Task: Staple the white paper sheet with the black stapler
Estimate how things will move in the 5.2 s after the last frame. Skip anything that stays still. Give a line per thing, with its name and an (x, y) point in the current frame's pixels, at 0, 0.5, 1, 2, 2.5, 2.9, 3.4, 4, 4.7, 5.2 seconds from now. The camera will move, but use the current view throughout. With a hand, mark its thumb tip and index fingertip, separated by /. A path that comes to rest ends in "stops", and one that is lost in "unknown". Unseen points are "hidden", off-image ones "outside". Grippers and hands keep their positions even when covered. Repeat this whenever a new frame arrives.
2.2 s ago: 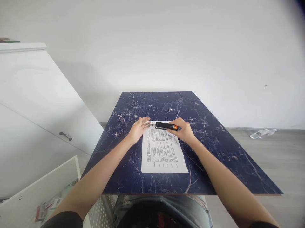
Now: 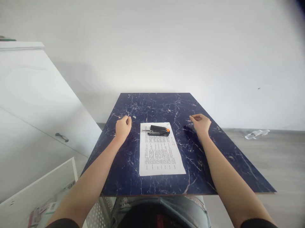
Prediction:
black stapler with orange button: (159, 130) (159, 130) (159, 130) (159, 130) (160, 131) (160, 131) (160, 131) (160, 131) (160, 130) (172, 123)
small strip of staples: hidden hidden (136, 124) (142, 124) (145, 129) hidden hidden hidden hidden hidden
left hand: (132, 119)/(132, 124) (136, 124)/(139, 121) (135, 123)/(137, 124) (145, 126)/(144, 123) (148, 133)/(149, 127) (147, 134)/(148, 132) (144, 132)/(144, 130) (150, 135)/(150, 125) (146, 129)/(149, 126) (145, 133)/(150, 126)
right hand: (190, 117)/(192, 118) (195, 121)/(198, 117) (187, 121)/(186, 119) (172, 128)/(171, 128) (172, 129)/(171, 130) (171, 129)/(170, 130) (168, 135)/(167, 130) (167, 137)/(165, 129) (162, 135)/(159, 127) (175, 126)/(175, 122)

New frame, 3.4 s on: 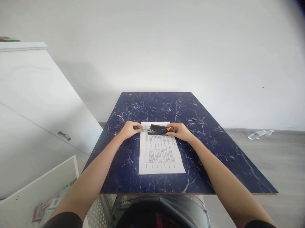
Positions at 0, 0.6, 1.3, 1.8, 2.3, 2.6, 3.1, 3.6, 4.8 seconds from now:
black stapler with orange button: (160, 130) (160, 130) (159, 129) (172, 122) (177, 124) (176, 126) (176, 125) (176, 126) (170, 125)
white printed paper sheet: (160, 148) (160, 148) (160, 148) (160, 150) (152, 151) (151, 153) (152, 155) (152, 156) (157, 155)
left hand: (143, 131)/(143, 128) (150, 134)/(150, 124) (146, 128)/(149, 125) (145, 132)/(150, 125) (142, 133)/(153, 127) (143, 133)/(154, 130) (144, 133)/(154, 131) (144, 133)/(154, 132) (147, 133)/(157, 130)
right hand: (167, 134)/(167, 129) (167, 136)/(165, 128) (161, 134)/(159, 126) (175, 125)/(175, 121) (178, 127)/(179, 122) (177, 128)/(177, 124) (177, 124)/(175, 122) (178, 124)/(175, 123) (172, 118)/(171, 124)

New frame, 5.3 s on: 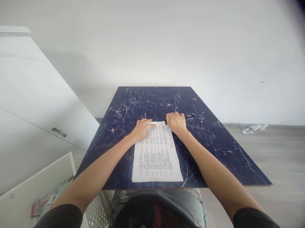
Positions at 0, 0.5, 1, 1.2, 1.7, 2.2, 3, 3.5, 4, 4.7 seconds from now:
black stapler with orange button: (167, 120) (166, 120) (167, 120) (169, 119) (162, 126) (151, 134) (157, 134) (203, 135) (212, 136) (212, 136)
white printed paper sheet: (156, 151) (156, 151) (155, 150) (155, 151) (155, 151) (156, 151) (156, 151) (207, 153) (217, 154) (217, 154)
left hand: (145, 129)/(155, 126) (145, 129)/(155, 126) (144, 129)/(155, 126) (144, 129)/(155, 126) (145, 129)/(154, 125) (145, 128)/(154, 124) (137, 122)/(145, 121) (138, 123)/(145, 122) (139, 122)/(146, 122) (143, 133)/(142, 134)
right hand: (167, 115)/(168, 120) (166, 117)/(168, 119) (169, 115)/(170, 121) (172, 113)/(172, 120) (169, 114)/(167, 123) (151, 125)/(153, 132) (162, 137)/(156, 131) (206, 138)/(199, 129) (217, 131)/(214, 121) (148, 124)/(152, 128)

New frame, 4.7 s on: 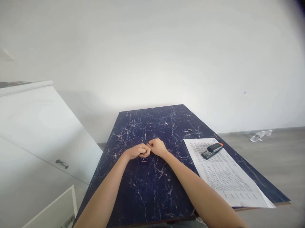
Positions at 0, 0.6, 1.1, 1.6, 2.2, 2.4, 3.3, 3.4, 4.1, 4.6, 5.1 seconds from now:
black stapler with orange button: (212, 151) (212, 151) (212, 151) (212, 151) (212, 151) (205, 152) (129, 149) stops
white printed paper sheet: (222, 171) (222, 171) (222, 171) (222, 171) (222, 171) (213, 171) (130, 166) stops
small strip of staples: (190, 130) (190, 130) (190, 130) (190, 130) (190, 130) (190, 130) (190, 130) (190, 130) (173, 129) (131, 134) (132, 134)
left hand: (145, 156)/(145, 157) (148, 157)/(144, 155) (150, 157)/(148, 158) (155, 157)/(157, 159) (152, 155)/(150, 157) (149, 147)/(147, 150) (111, 130)/(107, 142) (133, 142)/(128, 152) (170, 174)/(169, 178) stops
right hand: (149, 146)/(154, 150) (150, 146)/(157, 146) (149, 144)/(157, 147) (151, 140)/(155, 147) (221, 157)/(217, 142) (206, 156)/(203, 144) (136, 150)/(137, 134) (154, 138)/(155, 128) (175, 129)/(173, 130) (134, 134)/(132, 134) (137, 148)/(136, 138)

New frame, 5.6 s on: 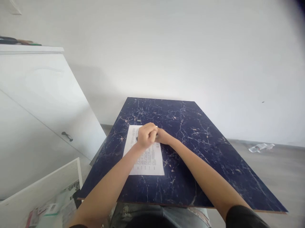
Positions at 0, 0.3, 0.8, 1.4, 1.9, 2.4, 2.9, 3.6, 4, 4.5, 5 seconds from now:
black stapler with orange button: (157, 136) (169, 137) (172, 136) (172, 136) (173, 137) (174, 137) (175, 132) (178, 132) (175, 135) (184, 137) (184, 137)
white printed paper sheet: (153, 152) (166, 153) stops
small strip of staples: hidden hidden hidden hidden hidden hidden hidden hidden (156, 129) (171, 141) (171, 140)
left hand: (154, 131)/(155, 138) (153, 131)/(158, 131) (166, 144)/(165, 134) (165, 144)/(164, 135) (163, 141)/(162, 137) (157, 141)/(158, 135) (157, 129)/(159, 128) (154, 127)/(154, 126) (158, 127)/(158, 123) (172, 144)/(166, 137) (172, 141)/(167, 137)

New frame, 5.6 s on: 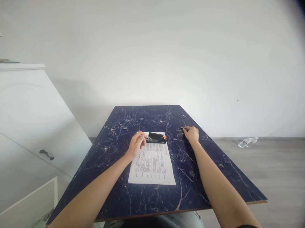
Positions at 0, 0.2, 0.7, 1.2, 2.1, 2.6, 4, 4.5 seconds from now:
small strip of staples: (125, 128) (125, 128) hidden hidden hidden (125, 129) (136, 133) (136, 131)
left hand: (144, 135)/(145, 139) (144, 134)/(145, 139) (127, 127)/(126, 137) (128, 132)/(128, 133) (125, 134)/(128, 132) (124, 131)/(127, 130) (135, 131)/(137, 130) (135, 129)/(138, 130)
right hand: (184, 127)/(184, 128) (183, 129)/(185, 127) (179, 126)/(186, 133) (160, 141)/(159, 136) stops

